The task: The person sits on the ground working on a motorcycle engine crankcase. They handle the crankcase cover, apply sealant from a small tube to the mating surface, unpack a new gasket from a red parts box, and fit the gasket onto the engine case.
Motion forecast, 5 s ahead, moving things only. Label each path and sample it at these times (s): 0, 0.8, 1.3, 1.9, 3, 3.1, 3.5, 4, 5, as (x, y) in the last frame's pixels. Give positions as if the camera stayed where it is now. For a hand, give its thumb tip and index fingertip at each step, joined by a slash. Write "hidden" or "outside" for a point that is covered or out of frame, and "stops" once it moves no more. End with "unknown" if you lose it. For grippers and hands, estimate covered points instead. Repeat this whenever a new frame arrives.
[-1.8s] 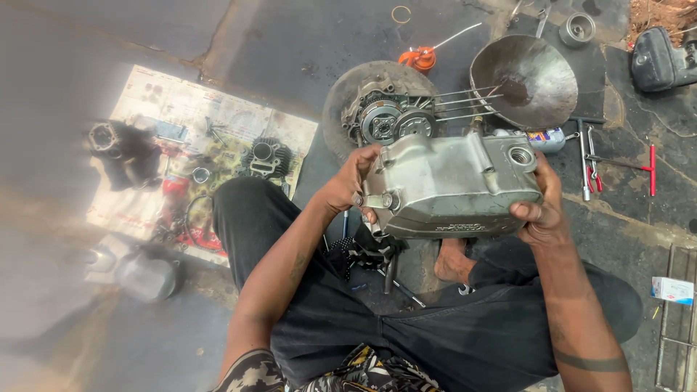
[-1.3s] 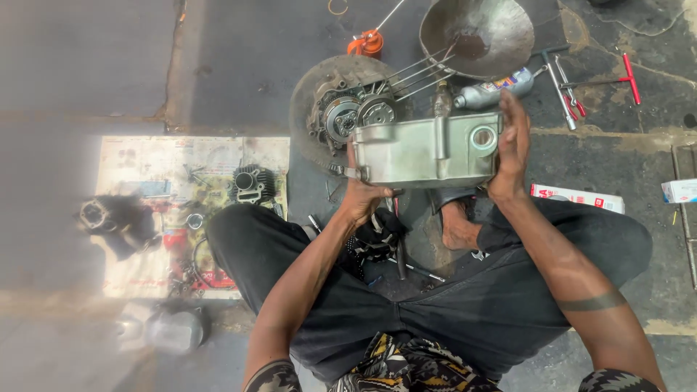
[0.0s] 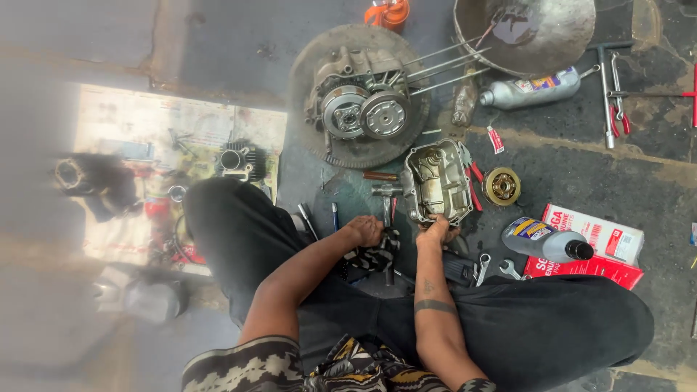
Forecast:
silver crankcase cover: (439, 182) (433, 211) stops
red and white parts packet: (588, 248) (588, 248) (601, 254) (586, 257) (358, 135) (361, 146) (366, 160) (374, 172) (370, 187)
left hand: (381, 228)/(377, 229) (364, 221)/(369, 217) (337, 254)/(338, 232) (361, 268)/(362, 249) (296, 190)/(289, 168) (292, 197)/(287, 178) (305, 202)/(302, 183) (317, 200)/(318, 186) (311, 204)/(313, 185)
right hand: (435, 215)/(461, 218) (380, 209)/(371, 209) (663, 295)/(650, 282) (562, 265)/(565, 295) (479, 173)/(480, 144) (498, 154)/(499, 133) (469, 157)/(461, 151) (464, 166)/(468, 141) (433, 176)/(433, 158)

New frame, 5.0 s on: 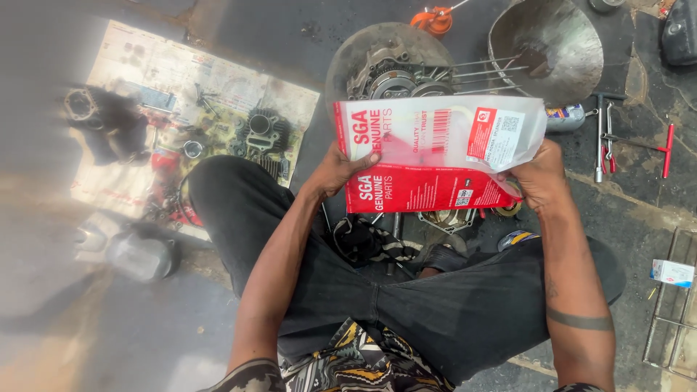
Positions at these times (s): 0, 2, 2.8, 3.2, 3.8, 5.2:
red and white parts packet: (436, 154) (325, 52) (284, 45) stops
teal and white gasket: hidden hidden (501, 158) (499, 137) (466, 159) (425, 139)
left hand: (377, 157)/(378, 143) (285, 92)/(294, 90) (394, 137)/(394, 115) (407, 126)/(412, 115) (398, 129)/(402, 120) (373, 131)/(373, 125)

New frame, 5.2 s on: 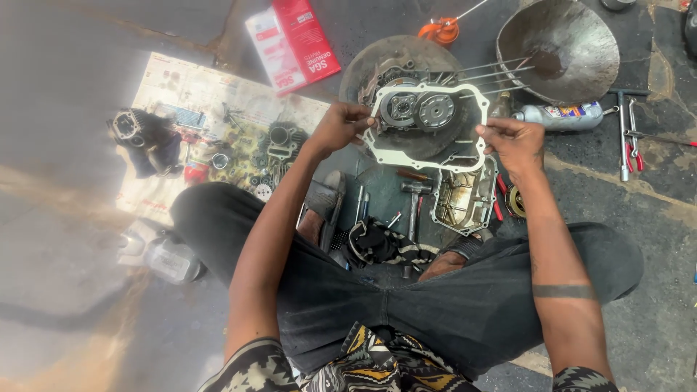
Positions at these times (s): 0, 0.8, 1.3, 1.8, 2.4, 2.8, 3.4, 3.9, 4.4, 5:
teal and white gasket: (426, 127) (417, 110) (435, 109) (453, 111) (442, 109) (428, 112) (412, 105) (411, 106) (411, 103) (412, 99)
left hand: (374, 122)/(375, 117) (365, 110)/(365, 100) (376, 115)/(377, 106) (385, 117)/(388, 109) (443, 133)/(445, 102) (393, 118)/(404, 98) (367, 106)/(364, 98) (365, 100)/(364, 93) (366, 96)/(365, 90) (368, 89)/(364, 86)
right hand: (480, 128)/(485, 120) (465, 116)/(469, 108) (488, 110)/(492, 100) (506, 111)/(510, 99) (458, 116)/(460, 98) (476, 132)/(467, 116) (447, 124)/(454, 116) stops

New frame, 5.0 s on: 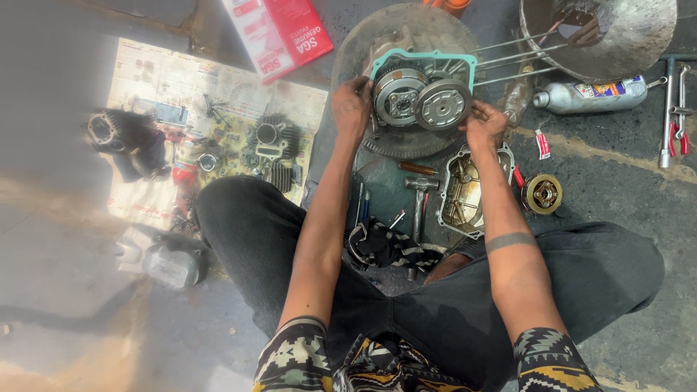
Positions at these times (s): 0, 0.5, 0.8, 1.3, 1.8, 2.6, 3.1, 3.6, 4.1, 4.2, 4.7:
left hand: (370, 83)/(366, 78) (373, 83)/(366, 66) (374, 85)/(369, 70) (371, 78)/(371, 64) (376, 79)/(372, 66) (376, 83)/(371, 66) (366, 107)/(364, 91) (366, 118)/(357, 88) (367, 117)/(351, 100) stops
right hand: (467, 113)/(469, 101) (466, 110)/(469, 97) (467, 109)/(470, 97) (465, 113)/(467, 103) (463, 112)/(466, 103) (450, 127)/(454, 119) (446, 125)/(448, 123) (451, 126)/(450, 120) (445, 123)/(450, 121) stops

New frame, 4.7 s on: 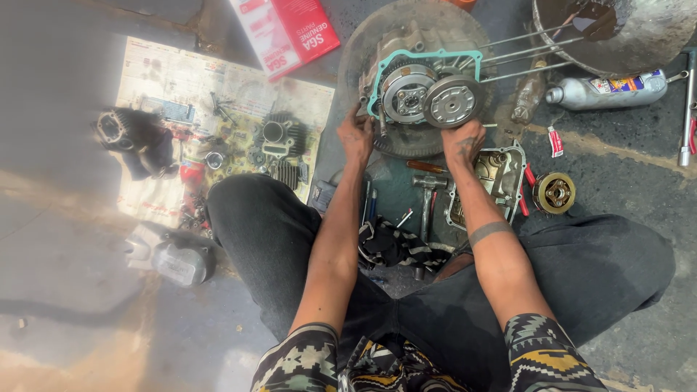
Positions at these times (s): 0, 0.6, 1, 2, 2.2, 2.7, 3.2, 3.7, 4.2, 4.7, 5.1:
silver crankcase cover: (487, 187) (487, 187) (487, 187) (483, 185) (479, 181) (480, 192) (480, 192) (485, 198) (472, 197) (395, 188) (397, 191)
small red sealant tube: (555, 142) (555, 142) (555, 142) (555, 142) (555, 142) (555, 142) (577, 125) (556, 141) (512, 156) (467, 172) (428, 186)
left hand: (370, 118)/(358, 102) (384, 169)/(375, 161) (392, 224)/(392, 221) (405, 230)/(407, 225) (411, 229)/(412, 223) (407, 232)/(407, 224) (409, 237)/(407, 227) (447, 221)/(437, 209) (422, 197)/(419, 200) (356, 167)/(359, 168) (367, 170)/(366, 162)
right hand: (444, 122)/(456, 123) (447, 138)/(456, 132) (442, 168)/(444, 160) (488, 207)/(501, 202) (484, 208)/(494, 208) (494, 223)/(502, 226) (545, 147)/(544, 134) (551, 145)/(549, 139) (511, 169)/(518, 170) (432, 188)/(438, 196) (439, 176)/(439, 171)

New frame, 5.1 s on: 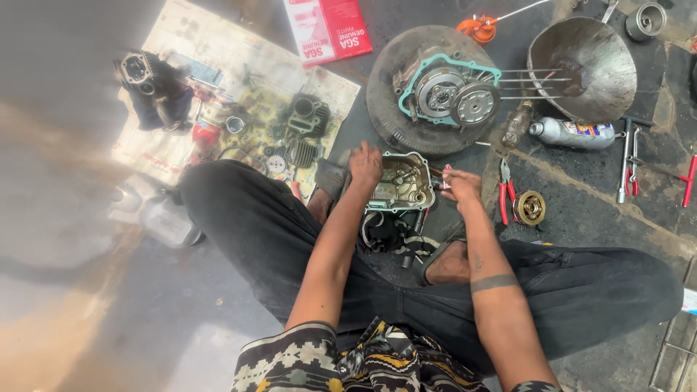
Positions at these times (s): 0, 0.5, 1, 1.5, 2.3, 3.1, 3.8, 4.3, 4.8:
silver crankcase cover: (399, 183) (392, 166) stops
small red sealant tube: (446, 176) (440, 149) (434, 125) (433, 128) (432, 137) (428, 145) (421, 123) (419, 129) (419, 132)
left hand: (378, 156)/(378, 149) (432, 169)/(433, 153) (426, 159)/(428, 147) (423, 156)/(425, 144) (428, 168)/(428, 154) (430, 172)/(434, 159) (416, 153)/(418, 142) (413, 155)/(412, 149) (416, 155)/(410, 152)
right hand: (445, 174)/(445, 170) (440, 164)/(451, 132) (434, 157)/(436, 137) (432, 159)/(431, 146) (436, 169)/(435, 157) (437, 164)/(438, 156) (422, 162)/(424, 145) (421, 164)/(421, 156) (422, 163)/(424, 155)

